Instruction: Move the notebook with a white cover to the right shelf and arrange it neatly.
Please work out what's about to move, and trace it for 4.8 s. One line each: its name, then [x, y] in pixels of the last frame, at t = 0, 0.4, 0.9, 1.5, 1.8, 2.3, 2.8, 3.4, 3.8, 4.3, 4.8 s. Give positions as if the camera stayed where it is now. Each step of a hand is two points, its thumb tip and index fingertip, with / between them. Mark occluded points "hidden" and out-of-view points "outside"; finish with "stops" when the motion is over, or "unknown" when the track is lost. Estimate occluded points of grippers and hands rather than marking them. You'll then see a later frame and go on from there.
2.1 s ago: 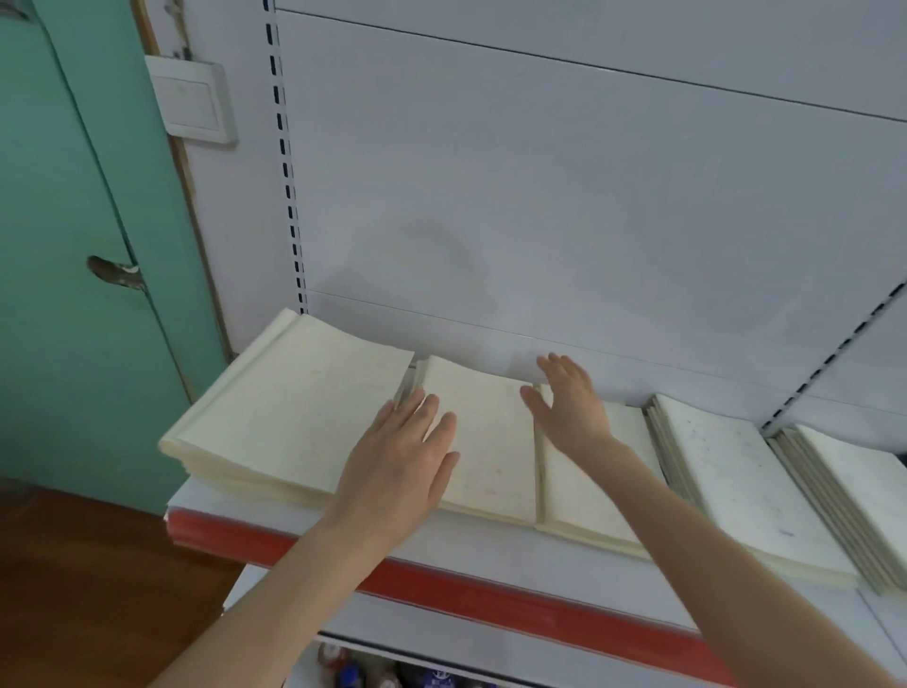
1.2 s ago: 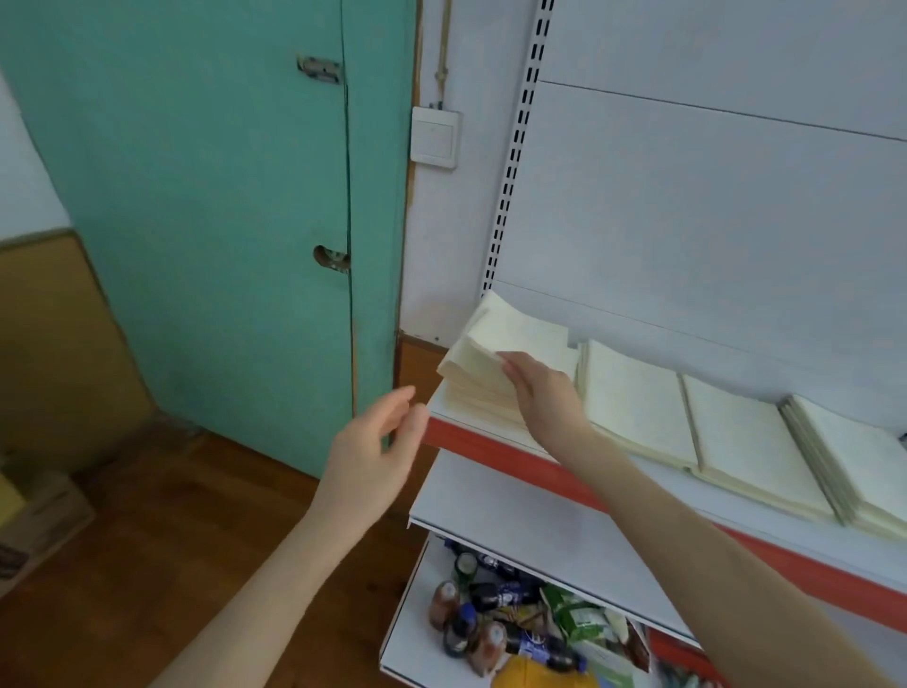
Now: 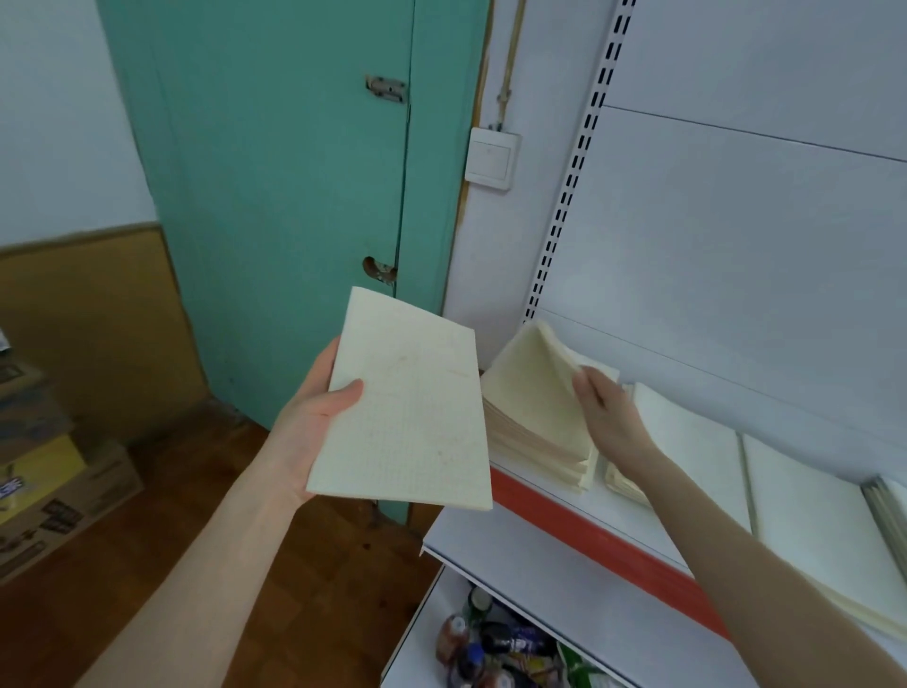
cream-white notebook: [546, 383] [437, 405] [384, 423] [377, 451] hidden hidden hidden hidden hidden hidden hidden
cream-white notebook: hidden [554, 388] [543, 384] [446, 402] [395, 428] [522, 488] [760, 511] [825, 517] [829, 526] [828, 519] [828, 519]
left hand: [370, 386]/[371, 334] [384, 361]/[414, 358] [346, 410]/[349, 356] [363, 378]/[373, 357] [361, 418]/[357, 359] [483, 441]/[487, 395] [724, 474]/[730, 425] [793, 490]/[768, 466] [807, 495]/[788, 462] [716, 507]/[686, 495] [439, 517]/[435, 494]
right hand: [573, 372]/[553, 380] [462, 478]/[442, 439] [500, 416]/[517, 397] [459, 441]/[446, 428] [423, 477]/[409, 435] [590, 507]/[577, 475] [843, 535]/[813, 518] [902, 528]/[892, 529] [902, 540]/[888, 546] [769, 433]/[768, 417] [510, 423]/[529, 394]

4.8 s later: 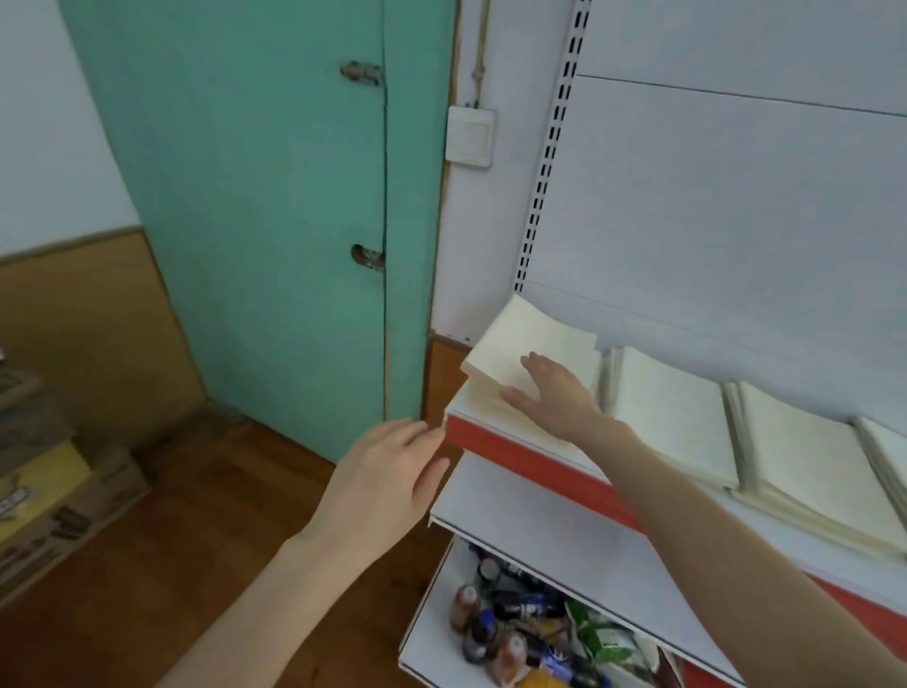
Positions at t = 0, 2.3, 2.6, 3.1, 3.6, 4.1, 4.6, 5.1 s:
cream-white notebook: hidden [427, 394] [398, 411] [401, 412] hidden hidden hidden hidden
cream-white notebook: hidden [537, 351] [537, 351] [528, 350] [411, 409] [490, 436] [686, 440] [741, 411]
left hand: [442, 470]/[437, 453] [399, 364]/[392, 347] [375, 396]/[366, 351] [369, 389]/[364, 350] [383, 387]/[365, 344] [444, 396]/[451, 351] [641, 398]/[634, 361] [698, 382]/[695, 357]
right hand: [504, 387]/[521, 360] [441, 458]/[422, 442] [486, 377]/[496, 352] [534, 348]/[526, 334] [434, 460]/[415, 431] [559, 435]/[539, 424] [745, 441]/[722, 438] [795, 418]/[779, 411]

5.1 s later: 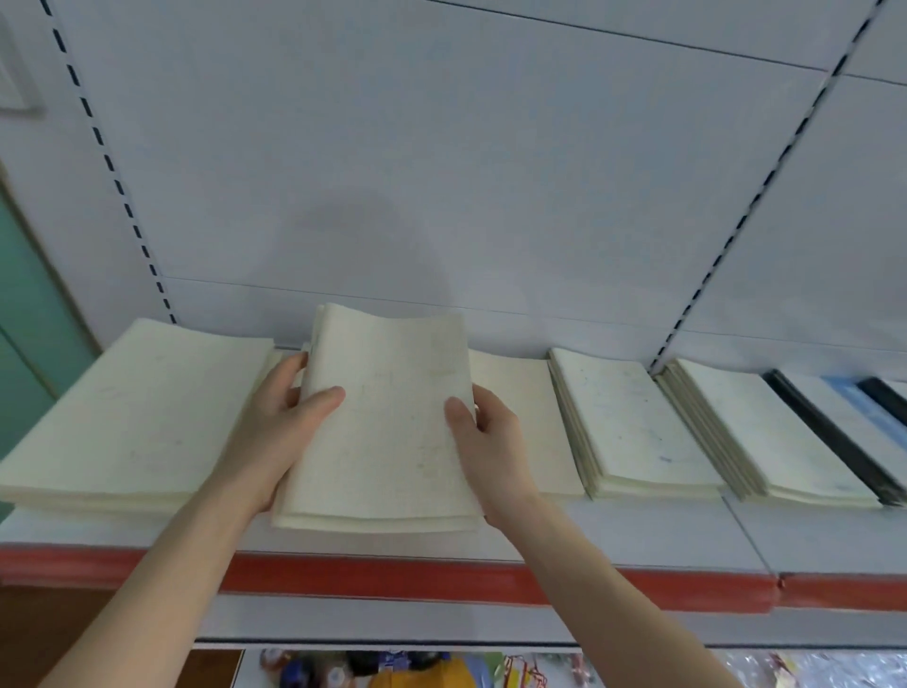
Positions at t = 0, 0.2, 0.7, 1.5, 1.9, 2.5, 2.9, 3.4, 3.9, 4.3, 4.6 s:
cream-white notebook: [383, 416] [374, 405] [483, 392] [507, 409] stops
cream-white notebook: [142, 409] [142, 409] [142, 409] [142, 409] [142, 409] [124, 407] outside outside hidden hidden hidden
left hand: [341, 386]/[336, 353] [338, 380]/[330, 335] [457, 380]/[427, 360] [437, 421]/[421, 411] [114, 528]/[125, 490] outside outside outside outside outside outside
right hand: [453, 398]/[435, 396] [442, 390]/[423, 385] [531, 373]/[525, 356] [504, 346]/[511, 316] [264, 367]/[283, 334] [98, 454]/[112, 444] outside [89, 462]/[114, 443] outside [56, 497]/[107, 428] [75, 499]/[100, 446]

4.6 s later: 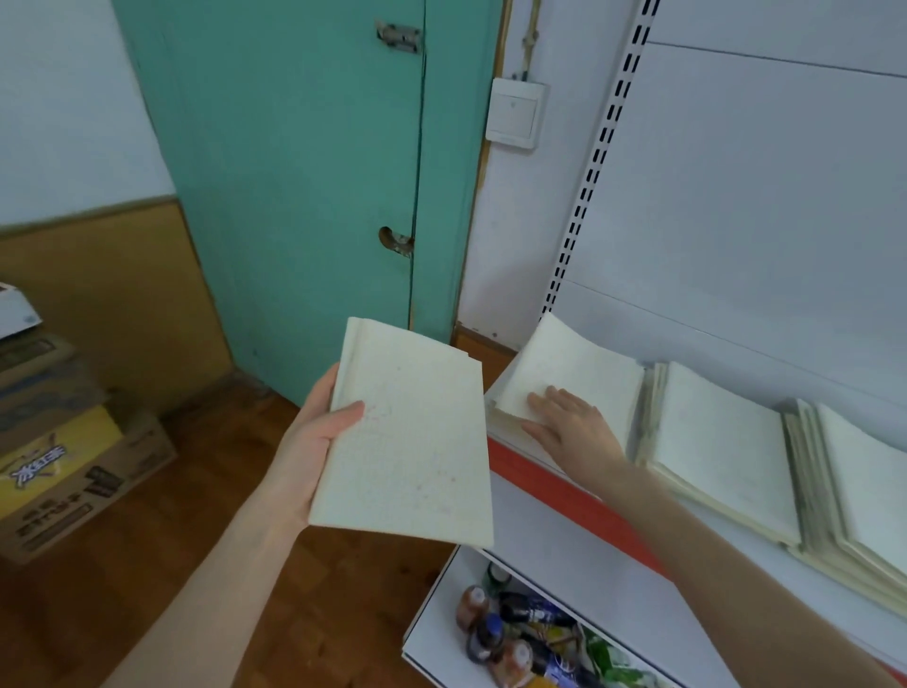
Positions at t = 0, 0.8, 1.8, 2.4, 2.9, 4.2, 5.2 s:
cream-white notebook: [574, 380] [461, 422] [668, 472] [707, 439] [729, 440] stops
white speckled notebook: hidden [580, 382] [580, 382] [580, 382] [580, 382] [457, 414] [413, 438]
white speckled notebook: hidden hidden hidden hidden hidden [582, 391] [482, 390]
left hand: [373, 412]/[372, 361] [432, 406]/[418, 348] [650, 424]/[660, 394] [688, 408]/[682, 397] [668, 433]/[643, 418] [431, 400]/[440, 374] [400, 348]/[418, 352]
right hand: [526, 420]/[530, 389] [486, 470]/[463, 424] [771, 495]/[769, 477] [777, 454]/[781, 443] [764, 417]/[772, 392] [489, 457]/[479, 423] [501, 454]/[482, 421]

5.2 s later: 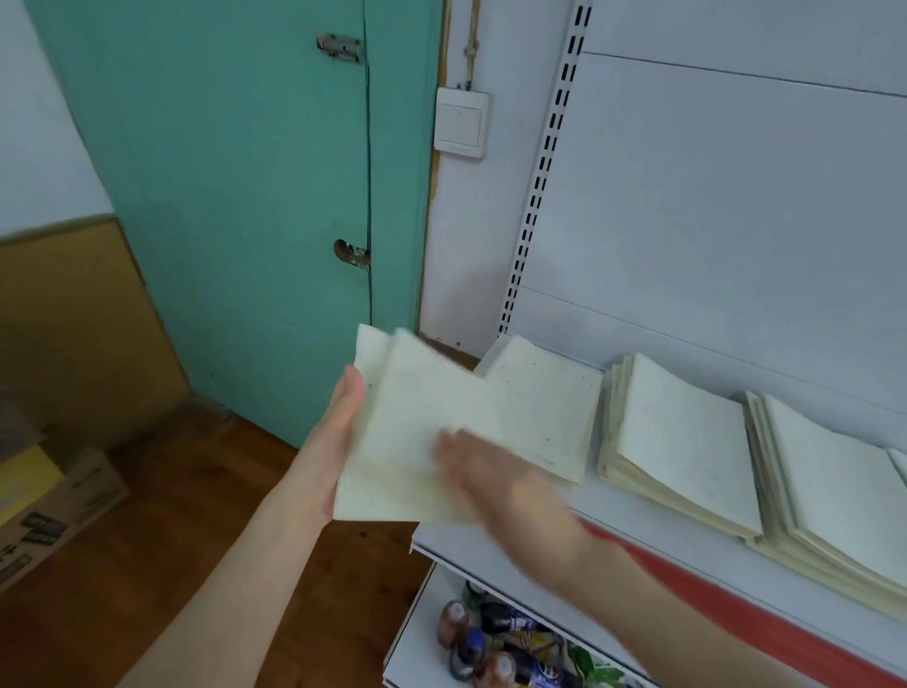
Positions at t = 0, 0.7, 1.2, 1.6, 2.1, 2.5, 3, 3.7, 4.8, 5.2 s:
white speckled notebook: [432, 411] [364, 453] hidden hidden hidden hidden hidden hidden hidden hidden
white speckled notebook: [541, 401] [533, 393] [384, 438] [382, 440] [606, 524] outside outside outside outside outside
left hand: [350, 369]/[372, 371] [339, 429]/[334, 377] [358, 405]/[355, 377] [336, 423]/[336, 361] [585, 481]/[582, 406] [876, 533]/[876, 474] outside outside outside outside/[878, 571]
right hand: [459, 474]/[438, 441] [499, 415]/[508, 435] [375, 516]/[368, 503] [485, 424]/[491, 411] [686, 532]/[673, 511] outside outside outside outside outside

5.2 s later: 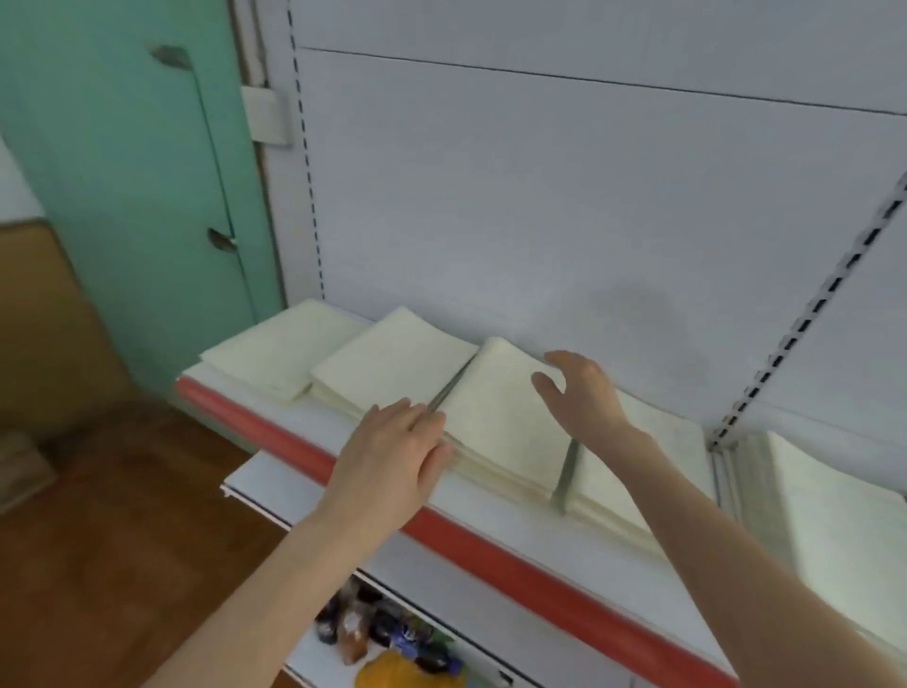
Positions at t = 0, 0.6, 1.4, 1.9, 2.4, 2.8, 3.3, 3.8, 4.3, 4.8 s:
white speckled notebook: [283, 345] [283, 345] [288, 331] [156, 338] [105, 328] [122, 334] hidden hidden hidden hidden
white speckled notebook: hidden hidden hidden [169, 302] [169, 302] [174, 294] [3, 286] outside outside hidden
white speckled notebook: hidden hidden hidden hidden hidden hidden [198, 314] [198, 314] [102, 285] [64, 304]
left hand: [442, 444]/[432, 439] [160, 409]/[157, 390] [113, 328]/[132, 308] [98, 316]/[120, 292] [45, 298]/[57, 270] [70, 300]/[80, 275] [86, 308]/[106, 301] [33, 312]/[51, 297] [42, 291]/[80, 302] [27, 296]/[74, 277]
right hand: [537, 370]/[546, 351] [256, 345]/[282, 326] [225, 331]/[241, 329] [72, 343]/[100, 334] [179, 339]/[254, 355] [241, 327]/[248, 337] [50, 353]/[85, 363] [228, 364]/[255, 350] [101, 314]/[109, 310] [172, 303]/[174, 314]

